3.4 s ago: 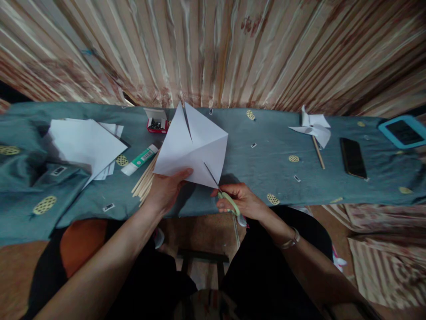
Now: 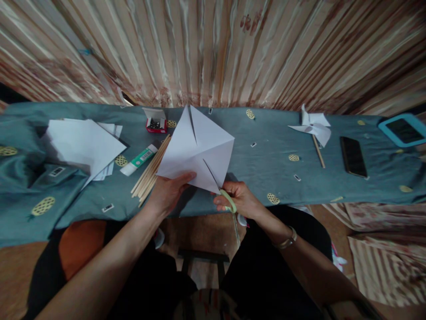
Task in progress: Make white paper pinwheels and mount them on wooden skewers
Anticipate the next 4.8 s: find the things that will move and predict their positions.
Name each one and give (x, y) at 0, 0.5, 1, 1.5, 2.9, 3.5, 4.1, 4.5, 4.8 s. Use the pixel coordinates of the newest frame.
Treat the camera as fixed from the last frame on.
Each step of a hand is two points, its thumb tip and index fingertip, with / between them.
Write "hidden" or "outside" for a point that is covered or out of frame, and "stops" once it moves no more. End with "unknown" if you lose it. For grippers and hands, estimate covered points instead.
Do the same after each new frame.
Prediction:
white paper square with diagonal slits: (198, 153) (188, 145) (187, 149) (212, 171) (182, 148) stops
green-handled scissors: (222, 191) (222, 190) (255, 173) (247, 157) (227, 180) (219, 195) stops
left hand: (199, 173)/(187, 153) (189, 165)/(174, 144) (184, 165)/(178, 152) (200, 184)/(198, 170) (190, 164)/(178, 149) (190, 164)/(179, 149) (193, 167)/(181, 149) unknown
right hand: (210, 206)/(215, 201) (219, 206)/(216, 202) (249, 181)/(241, 180) (235, 169)/(238, 162) (218, 187)/(218, 190) (212, 207)/(213, 209) stops

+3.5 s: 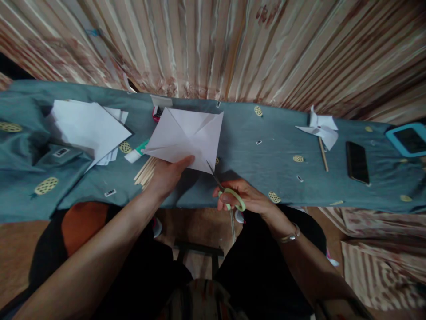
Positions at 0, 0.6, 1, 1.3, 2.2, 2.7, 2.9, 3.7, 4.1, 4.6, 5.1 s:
white paper square with diagonal slits: (190, 139) (192, 140) (191, 140) (190, 140) (189, 138) (192, 142) (192, 142) stops
right hand: (215, 198)/(215, 201) (216, 200)/(217, 200) (216, 202)/(217, 200) (215, 201)/(216, 201) (215, 201)/(215, 200) (214, 200)/(215, 199) (214, 199)/(214, 199) (213, 200)/(215, 197) (213, 198)/(215, 197) (211, 199)/(213, 193) (210, 197)/(205, 179)

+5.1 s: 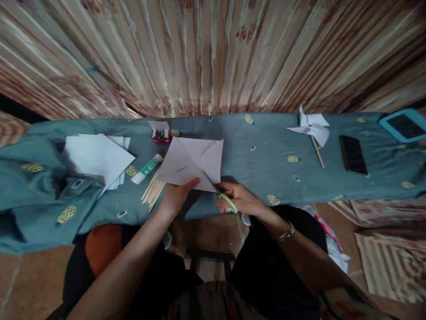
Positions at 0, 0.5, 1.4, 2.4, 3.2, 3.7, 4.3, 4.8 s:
white paper square with diagonal slits: (193, 161) (195, 161) (194, 162) (197, 164) (196, 164) (198, 166) (200, 166) (205, 169)
green-handled scissors: (219, 192) (219, 191) (218, 192) (219, 192) (219, 192) (221, 195) (266, 168) (269, 164)
right hand: (211, 208)/(207, 191) (210, 208)/(206, 194) (210, 207)/(205, 190) (210, 207)/(206, 192) (210, 205)/(206, 193) (214, 211)/(209, 190) (261, 174)/(268, 167) (267, 171)/(274, 162)

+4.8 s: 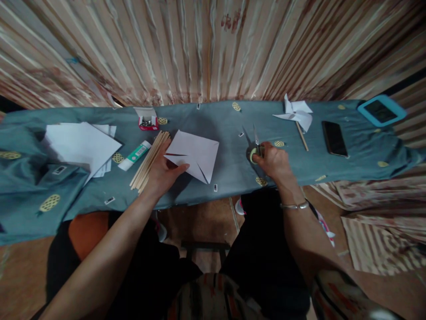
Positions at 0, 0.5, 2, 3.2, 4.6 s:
left hand: (189, 164)/(179, 146) (196, 178)/(199, 165) (203, 182)/(200, 165) (204, 181)/(201, 165) (211, 183)/(211, 166)
right hand: (254, 155)/(261, 147) (256, 155)/(260, 154) (220, 139)/(215, 135) (210, 144)/(211, 139) (201, 148)/(196, 151)

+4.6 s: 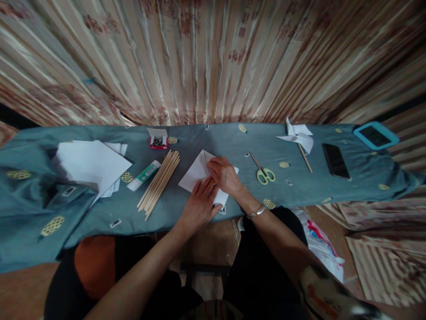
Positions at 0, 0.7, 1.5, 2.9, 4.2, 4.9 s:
green and white glue stick: (146, 173) (146, 173) (146, 173) (146, 173) (144, 177) (173, 182)
white glue stick cap: (134, 185) (134, 185) (134, 185) (134, 185) (132, 187) (158, 193)
left hand: (220, 204)/(220, 186) (220, 205)/(219, 185) (220, 205)/(219, 186) (204, 191)/(211, 181) (133, 188)/(134, 175) (159, 196)/(162, 187)
right hand: (209, 168)/(204, 170) (206, 159)/(202, 161) (204, 155)/(199, 156) (217, 200)/(215, 171) (154, 176)/(147, 174) (174, 187)/(175, 175)

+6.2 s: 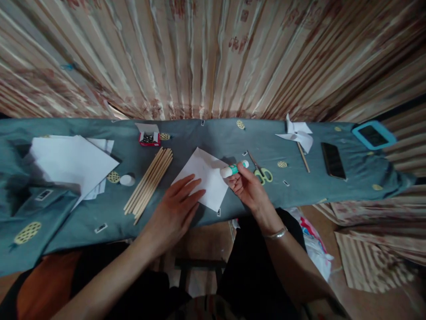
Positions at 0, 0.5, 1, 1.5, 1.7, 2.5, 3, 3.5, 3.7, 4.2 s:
green and white glue stick: (235, 169) (231, 167) (226, 165) (222, 166) (221, 166) (217, 169) stops
left hand: (195, 203)/(205, 193) (204, 204)/(209, 188) (205, 208)/(210, 190) stops
right hand: (237, 163)/(234, 168) (225, 168)/(227, 166) (217, 169)/(220, 166) (214, 170)/(218, 166) (212, 172)/(217, 167) (208, 175)/(212, 169) (207, 176)/(210, 171) stops

